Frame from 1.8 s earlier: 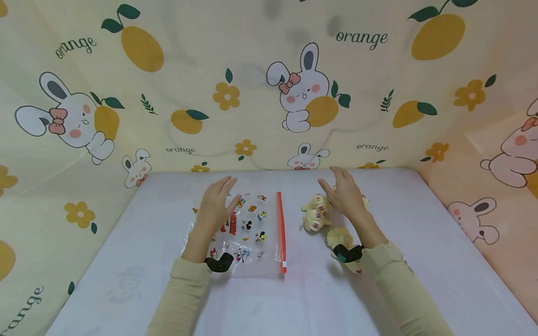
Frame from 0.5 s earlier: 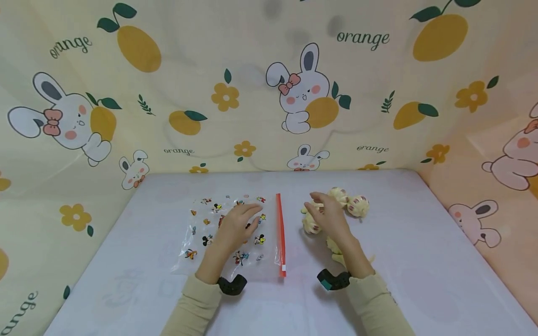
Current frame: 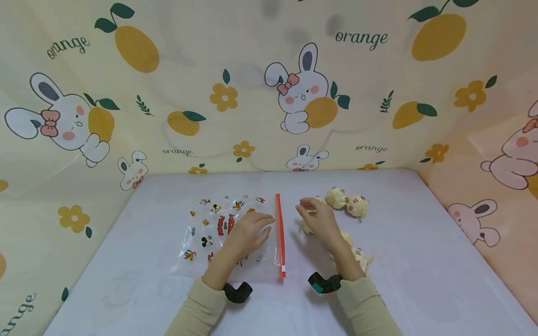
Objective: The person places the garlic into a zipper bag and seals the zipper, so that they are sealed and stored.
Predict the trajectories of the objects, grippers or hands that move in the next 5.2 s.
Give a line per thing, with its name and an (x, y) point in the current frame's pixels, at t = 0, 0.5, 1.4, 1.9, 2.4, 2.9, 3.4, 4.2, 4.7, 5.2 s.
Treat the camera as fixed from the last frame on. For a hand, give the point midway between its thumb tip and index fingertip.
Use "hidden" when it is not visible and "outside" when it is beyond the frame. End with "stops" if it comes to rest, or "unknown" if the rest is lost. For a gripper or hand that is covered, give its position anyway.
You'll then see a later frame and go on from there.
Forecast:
left hand: (278, 224) (290, 241) (289, 253) (286, 249) (281, 241) (278, 238) (281, 240) (284, 230) (280, 226) (267, 218)
right hand: (303, 205) (299, 209) (295, 212) (295, 213) (293, 215) (290, 217) (287, 220) stops

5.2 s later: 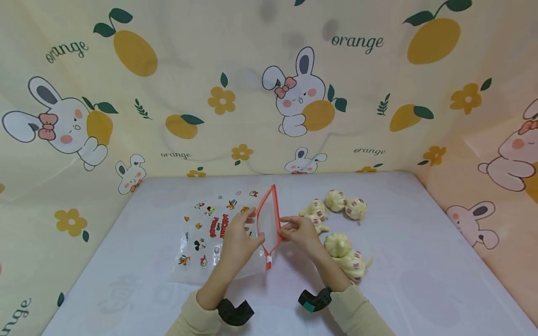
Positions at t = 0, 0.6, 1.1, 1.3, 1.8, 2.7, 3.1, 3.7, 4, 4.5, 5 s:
garlic bulb with purple marks: (318, 224) (318, 224) (318, 224) (318, 224) (318, 224) (318, 224) (310, 225) (309, 226) (308, 226) (308, 224) (306, 221)
left hand: (265, 221) (257, 216) (258, 213) stops
right hand: (284, 226) (287, 224) (289, 222) (290, 221) (300, 219) (313, 218) (314, 220) (313, 225) (313, 225) (313, 222) (312, 219)

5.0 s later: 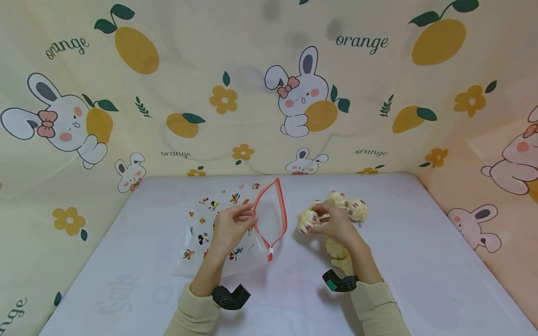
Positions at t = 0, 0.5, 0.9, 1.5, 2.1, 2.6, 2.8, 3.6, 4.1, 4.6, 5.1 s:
garlic bulb with purple marks: (308, 222) (304, 217) (302, 212) (300, 209) (287, 217) (260, 212) hidden hidden hidden hidden hidden
left hand: (261, 213) (261, 211) (260, 209) (262, 208) (263, 207) (256, 202) stops
right hand: (314, 220) (311, 215) (310, 211) (308, 209) (295, 215) (301, 214) (305, 213) (320, 219) (337, 230) (353, 244) (362, 259)

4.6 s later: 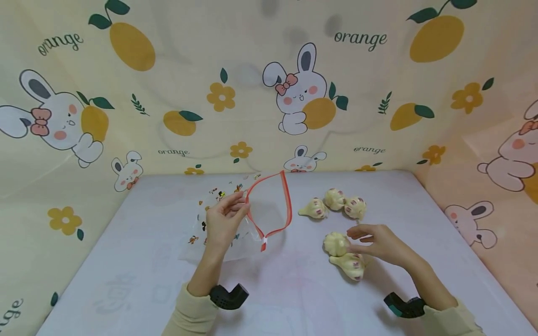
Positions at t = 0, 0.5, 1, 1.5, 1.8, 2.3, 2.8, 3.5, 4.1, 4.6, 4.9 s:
garlic bulb with purple marks: (351, 266) (351, 266) (352, 263) (351, 260) (347, 254) (341, 244) (335, 237) (319, 224) (302, 219) (290, 216) (285, 214)
garlic bulb with purple marks: (336, 244) (336, 244) (336, 244) (336, 242) (333, 236) (306, 224) stops
right hand: (351, 241) (360, 256) (358, 264) (357, 261) (354, 253) (348, 244) (343, 237) (329, 225) (310, 218) (297, 215) (293, 214)

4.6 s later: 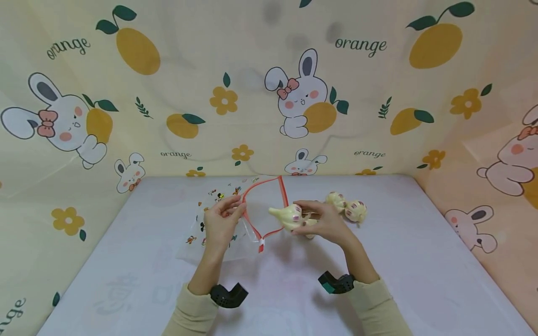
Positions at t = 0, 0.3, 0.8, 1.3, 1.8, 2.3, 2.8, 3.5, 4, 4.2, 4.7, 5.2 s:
garlic bulb with purple marks: (291, 217) (286, 216) (284, 212) (285, 210) (279, 212) (250, 226) stops
right hand: (298, 218) (294, 216) (290, 214) (291, 212) (284, 213) (287, 211) (305, 207) (318, 205) (311, 214) (311, 218) (306, 224) (305, 224)

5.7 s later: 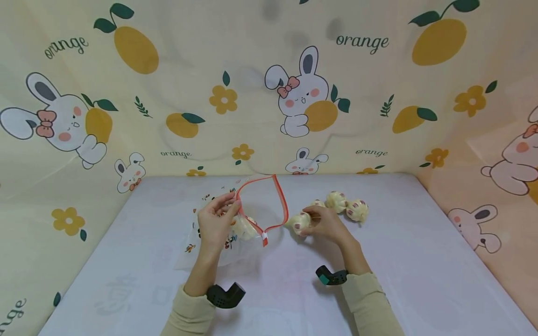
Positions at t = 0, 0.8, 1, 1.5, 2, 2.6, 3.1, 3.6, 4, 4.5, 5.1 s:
garlic bulb with purple marks: (301, 223) (306, 217) (307, 216) (308, 211) (307, 208) (298, 208) (288, 212) (268, 221) stops
right hand: (306, 222) (310, 219) (311, 218) (312, 212) (311, 209) (301, 210) (292, 214) (290, 212) (296, 209) (294, 221) (290, 215)

